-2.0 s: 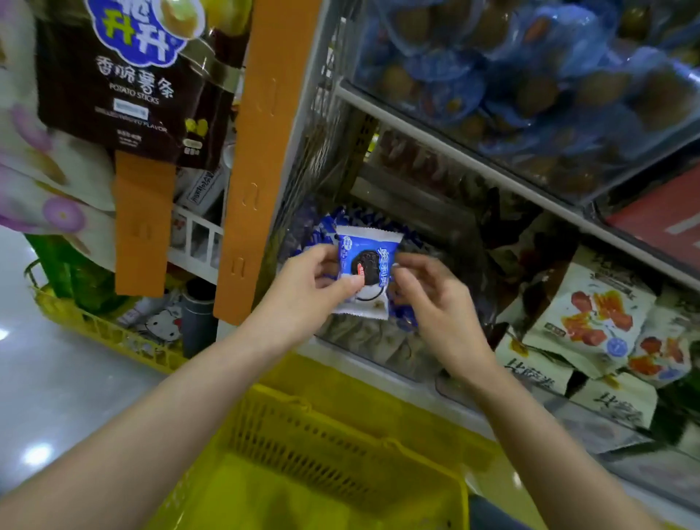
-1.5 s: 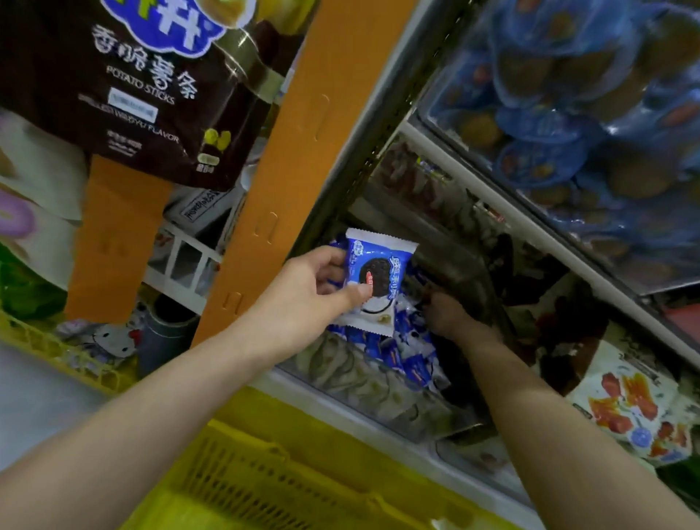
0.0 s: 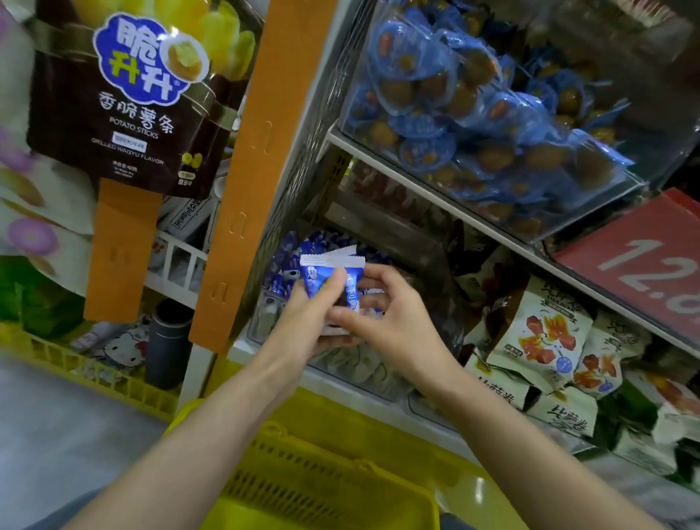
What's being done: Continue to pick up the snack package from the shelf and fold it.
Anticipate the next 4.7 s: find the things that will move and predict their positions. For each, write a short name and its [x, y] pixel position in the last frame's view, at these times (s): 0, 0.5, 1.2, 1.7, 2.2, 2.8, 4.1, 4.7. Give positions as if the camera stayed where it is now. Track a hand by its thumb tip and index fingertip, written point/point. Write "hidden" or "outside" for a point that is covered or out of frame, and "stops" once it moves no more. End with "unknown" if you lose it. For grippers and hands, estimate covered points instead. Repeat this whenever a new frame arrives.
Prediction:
blue and white cookie packet: [342, 259] [368, 263] hidden hidden hidden hidden hidden hidden
blue and white cookie packet: [331, 288] [329, 292] [307, 263] [326, 291] [349, 411] [370, 398] [340, 464] [362, 393]
left hand: [341, 266]/[350, 270] [340, 274]/[351, 273] [316, 246]/[321, 243] [336, 278]/[340, 268] [357, 371]/[355, 385] [364, 416]/[358, 401] [343, 408]/[345, 426] [342, 375]/[358, 399]
right hand: [327, 309]/[346, 266] [372, 261]/[363, 261] [377, 274]/[380, 286] [381, 255]/[374, 262] [353, 384]/[355, 385] [389, 388]/[395, 393] [346, 420]/[349, 425] [388, 402]/[385, 398]

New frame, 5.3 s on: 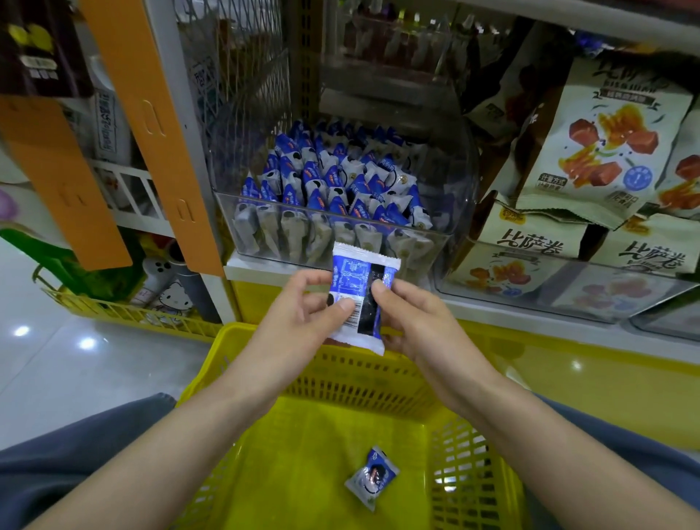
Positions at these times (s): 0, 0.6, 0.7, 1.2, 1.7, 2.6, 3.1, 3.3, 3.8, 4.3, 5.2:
blue and white cookie packet: [360, 297] [367, 305] [365, 308] [356, 309] [346, 326] [344, 302] [351, 254] [364, 145] [403, 135] [405, 151] hidden
left hand: [353, 298]/[348, 274] [359, 315]/[364, 295] [356, 322]/[367, 297] [362, 309]/[351, 300] [332, 292]/[331, 307] [326, 279]/[352, 280] [300, 213]/[319, 207] [285, 166]/[297, 156] [286, 196]/[286, 213] [282, 197]/[286, 213] [278, 195]/[273, 214]
right hand: [366, 283]/[344, 283] [360, 298]/[361, 282] [357, 301]/[361, 283] [359, 295]/[346, 279] [348, 305]/[334, 291] [346, 318]/[348, 287] [364, 266]/[356, 250] [375, 146]/[380, 139] [411, 136]/[419, 115] [406, 158]/[414, 140] [287, 121]/[301, 126]

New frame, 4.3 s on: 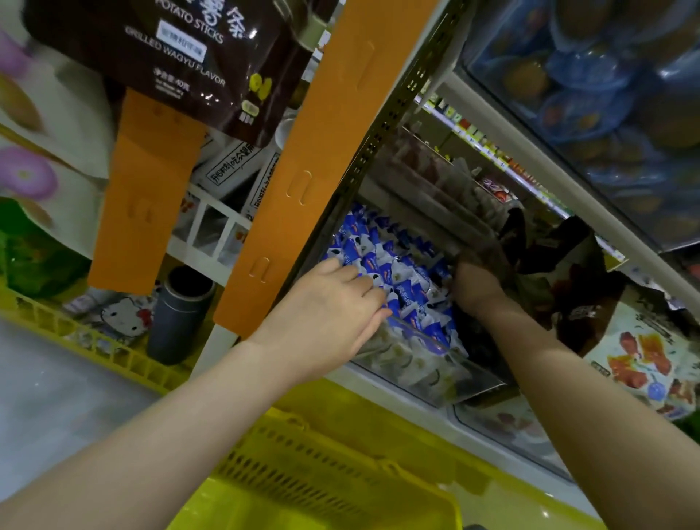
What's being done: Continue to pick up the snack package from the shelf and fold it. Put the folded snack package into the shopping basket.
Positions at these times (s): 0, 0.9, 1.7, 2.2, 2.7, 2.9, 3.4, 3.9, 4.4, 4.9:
blue and white cookie packet: hidden hidden [573, 421] [464, 498] [455, 465] [463, 483] [464, 517] [471, 527] outside outside
left hand: [391, 305]/[370, 311] [379, 297]/[354, 307] [413, 321]/[403, 314] [406, 440]/[408, 415] [391, 430]/[389, 401] [397, 428]/[402, 420] [404, 423]/[411, 426] [387, 456]/[383, 469] outside/[424, 504] outside/[441, 522]
right hand: [444, 277]/[452, 264] [350, 201]/[356, 208] [464, 309]/[469, 308] [414, 425]/[404, 414] [418, 429]/[421, 404] [407, 445]/[406, 420] [396, 470]/[409, 461] [434, 437]/[432, 451] [442, 487]/[442, 494] outside/[434, 526]

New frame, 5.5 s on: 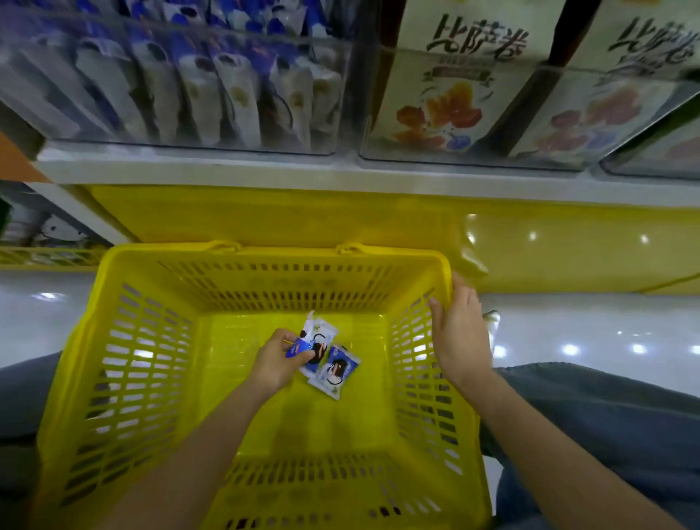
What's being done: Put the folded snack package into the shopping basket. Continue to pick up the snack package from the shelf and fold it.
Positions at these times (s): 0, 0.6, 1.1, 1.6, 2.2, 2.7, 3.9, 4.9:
blue and white cookie packet: [312, 344] [304, 364] [263, 388] stops
blue and white cookie packet: hidden hidden hidden hidden hidden outside [186, 232] [183, 199]
left hand: [312, 351]/[298, 342] [291, 363]/[284, 356] [246, 221]/[252, 194] outside [17, 11]/[64, 36] outside/[56, 41] [155, 159]/[177, 186] [166, 151]/[168, 160]
right hand: [430, 295]/[449, 272] [430, 290]/[451, 263] [377, 250]/[372, 226] outside outside outside [172, 158]/[186, 188] [173, 206]/[179, 156]

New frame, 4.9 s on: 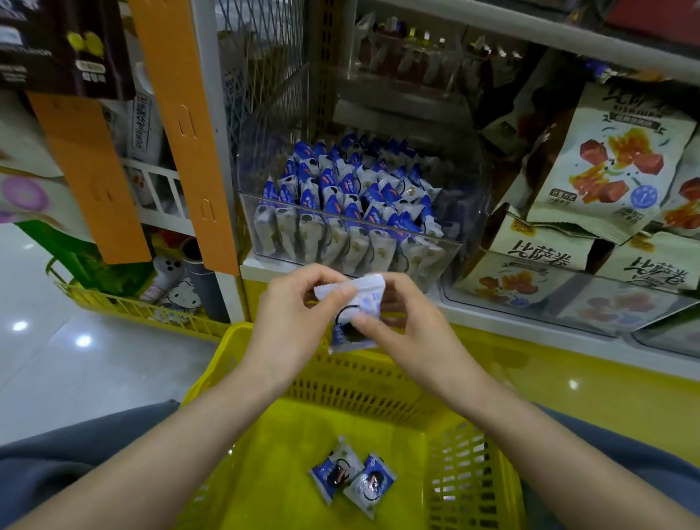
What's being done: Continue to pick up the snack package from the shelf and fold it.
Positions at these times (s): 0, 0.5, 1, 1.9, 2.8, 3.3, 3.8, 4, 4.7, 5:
blue and white cookie packet: [352, 313] [367, 326] [341, 277] [364, 295] [358, 298] [343, 292] [359, 114] [338, 91] [331, 132] hidden
left hand: [351, 284]/[353, 290] [359, 282]/[362, 290] [336, 270]/[349, 267] [349, 300]/[362, 267] [336, 276]/[352, 298] [315, 252]/[329, 275] [306, 192]/[310, 188] [294, 199]/[295, 217] stops
right hand: [346, 315]/[354, 287] [369, 292]/[369, 292] [358, 313]/[351, 304] [358, 296]/[363, 273] [330, 327]/[361, 282] [344, 299]/[346, 279] [360, 115]/[369, 113] [333, 88]/[347, 86] [327, 141]/[340, 142] [323, 116]/[325, 138]

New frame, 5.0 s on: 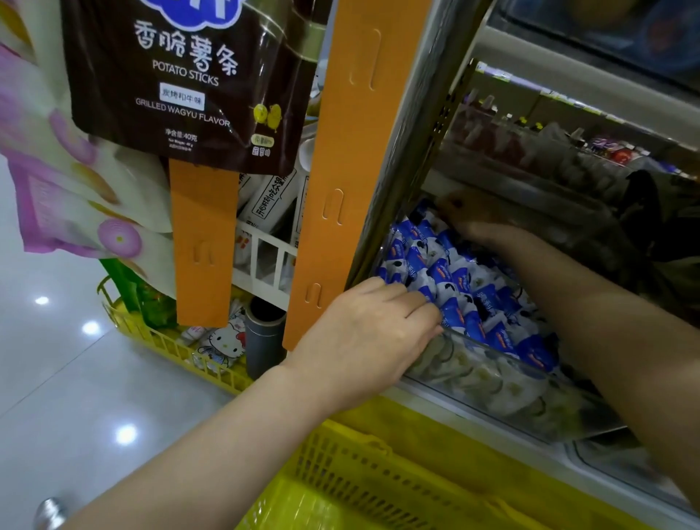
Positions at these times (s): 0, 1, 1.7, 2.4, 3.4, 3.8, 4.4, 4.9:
blue and white cookie packet: hidden [490, 183] outside [505, 464] [552, 476] [503, 459] [521, 475] [523, 486]
left hand: [436, 316]/[421, 327] [447, 329]/[441, 323] [463, 449]/[454, 494] [459, 425]/[478, 436] [473, 443]/[495, 477] [494, 450]/[494, 419] [515, 501]/[520, 450] [525, 513]/[517, 451]
right hand: [437, 196]/[431, 216] [506, 161]/[507, 153] [478, 481]/[488, 501] [506, 519]/[509, 474] [599, 463]/[609, 469] outside/[513, 511] [526, 474]/[487, 442] [534, 470]/[489, 453]

